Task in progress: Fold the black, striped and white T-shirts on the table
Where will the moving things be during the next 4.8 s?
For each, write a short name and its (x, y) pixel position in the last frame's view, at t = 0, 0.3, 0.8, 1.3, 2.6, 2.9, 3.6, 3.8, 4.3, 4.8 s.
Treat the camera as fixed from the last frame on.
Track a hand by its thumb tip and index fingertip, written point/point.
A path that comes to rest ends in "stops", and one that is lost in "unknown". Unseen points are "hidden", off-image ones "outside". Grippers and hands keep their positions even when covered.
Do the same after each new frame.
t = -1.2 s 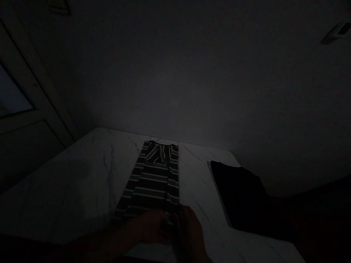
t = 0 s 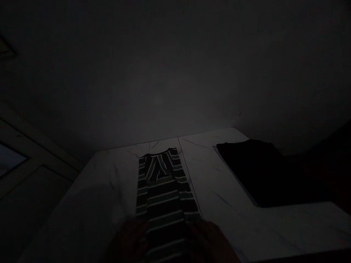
dark striped T-shirt: (163, 201) (163, 204) (162, 193) (161, 195) (164, 210) (164, 210) (166, 217) (166, 218) (165, 220) (164, 215)
left hand: (143, 239)/(150, 223) (165, 161)/(165, 157) (172, 152)/(170, 151) unknown
right hand: (192, 242)/(185, 224) (176, 187)/(178, 180) (182, 182)/(179, 179) (182, 184)/(178, 179) outside/(206, 258) outside/(202, 247) outside outside/(206, 258) (206, 257)/outside outside

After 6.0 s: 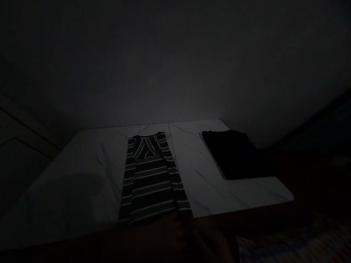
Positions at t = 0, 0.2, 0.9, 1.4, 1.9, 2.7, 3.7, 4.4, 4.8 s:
left hand: (182, 249)/(189, 249) (174, 192)/(176, 191) (167, 164)/(168, 166) (168, 165)/(169, 165) (167, 165)/(168, 165) (170, 166)/(170, 168) unknown
right hand: (191, 234)/(188, 232) (183, 209)/(181, 211) (186, 212)/(181, 207) (189, 214)/(181, 208) (190, 216)/(181, 208) (190, 215)/(182, 208) (183, 223)/(176, 214) (184, 222)/(177, 214) (186, 224)/(179, 213)

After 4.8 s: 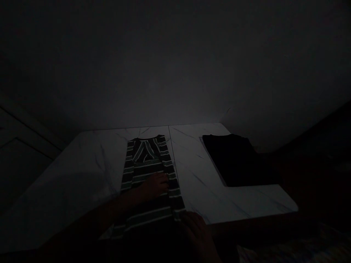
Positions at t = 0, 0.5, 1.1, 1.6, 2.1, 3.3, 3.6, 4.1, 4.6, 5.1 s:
dark striped T-shirt: (148, 186) (148, 187) (149, 183) (148, 193) (147, 175) (148, 168) stops
left hand: (168, 189)/(167, 189) (169, 184)/(171, 175) (120, 236)/(131, 222) (106, 250)/(119, 236) (129, 156)/(129, 158) (131, 154)/(134, 147) (147, 165)/(147, 155) (140, 160)/(139, 151) (145, 169)/(144, 159) (146, 179)/(145, 167)
right hand: (183, 233)/(177, 221) (184, 220)/(179, 203) (182, 222)/(170, 214) unknown

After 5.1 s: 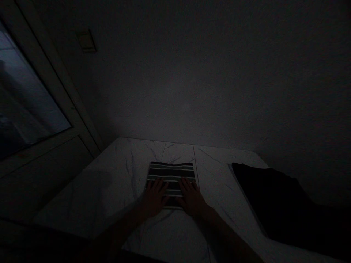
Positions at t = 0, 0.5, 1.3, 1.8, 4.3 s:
dark striped T-shirt: (172, 185) (171, 185) (172, 185) (172, 185) (267, 170)
left hand: (169, 197)/(169, 183) (167, 177)/(168, 168) (165, 169)/(166, 163) (172, 172)/(172, 165) (255, 159)/(247, 151)
right hand: (176, 198)/(178, 182) (175, 178)/(178, 166) (179, 172)/(186, 164) (173, 174)/(175, 165) (314, 182)/(309, 179)

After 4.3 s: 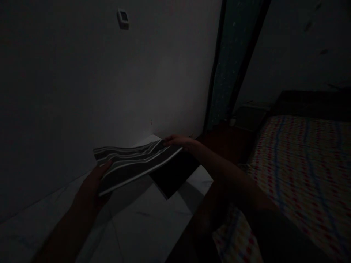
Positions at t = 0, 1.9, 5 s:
dark striped T-shirt: (134, 162) (166, 160) (159, 162)
left hand: (111, 165)/(108, 160) (157, 171)/(147, 165) unknown
right hand: (163, 146)/(162, 146) (191, 151)/(191, 149) unknown

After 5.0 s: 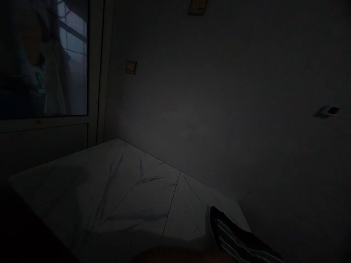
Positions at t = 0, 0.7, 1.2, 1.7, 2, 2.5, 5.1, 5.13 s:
dark striped T-shirt: (241, 243) (171, 170) (132, 179) (131, 190) (132, 187) (134, 187) (121, 198) (122, 197)
folded black T-shirt with white layer beneath: (220, 218) (164, 187) (145, 161) stops

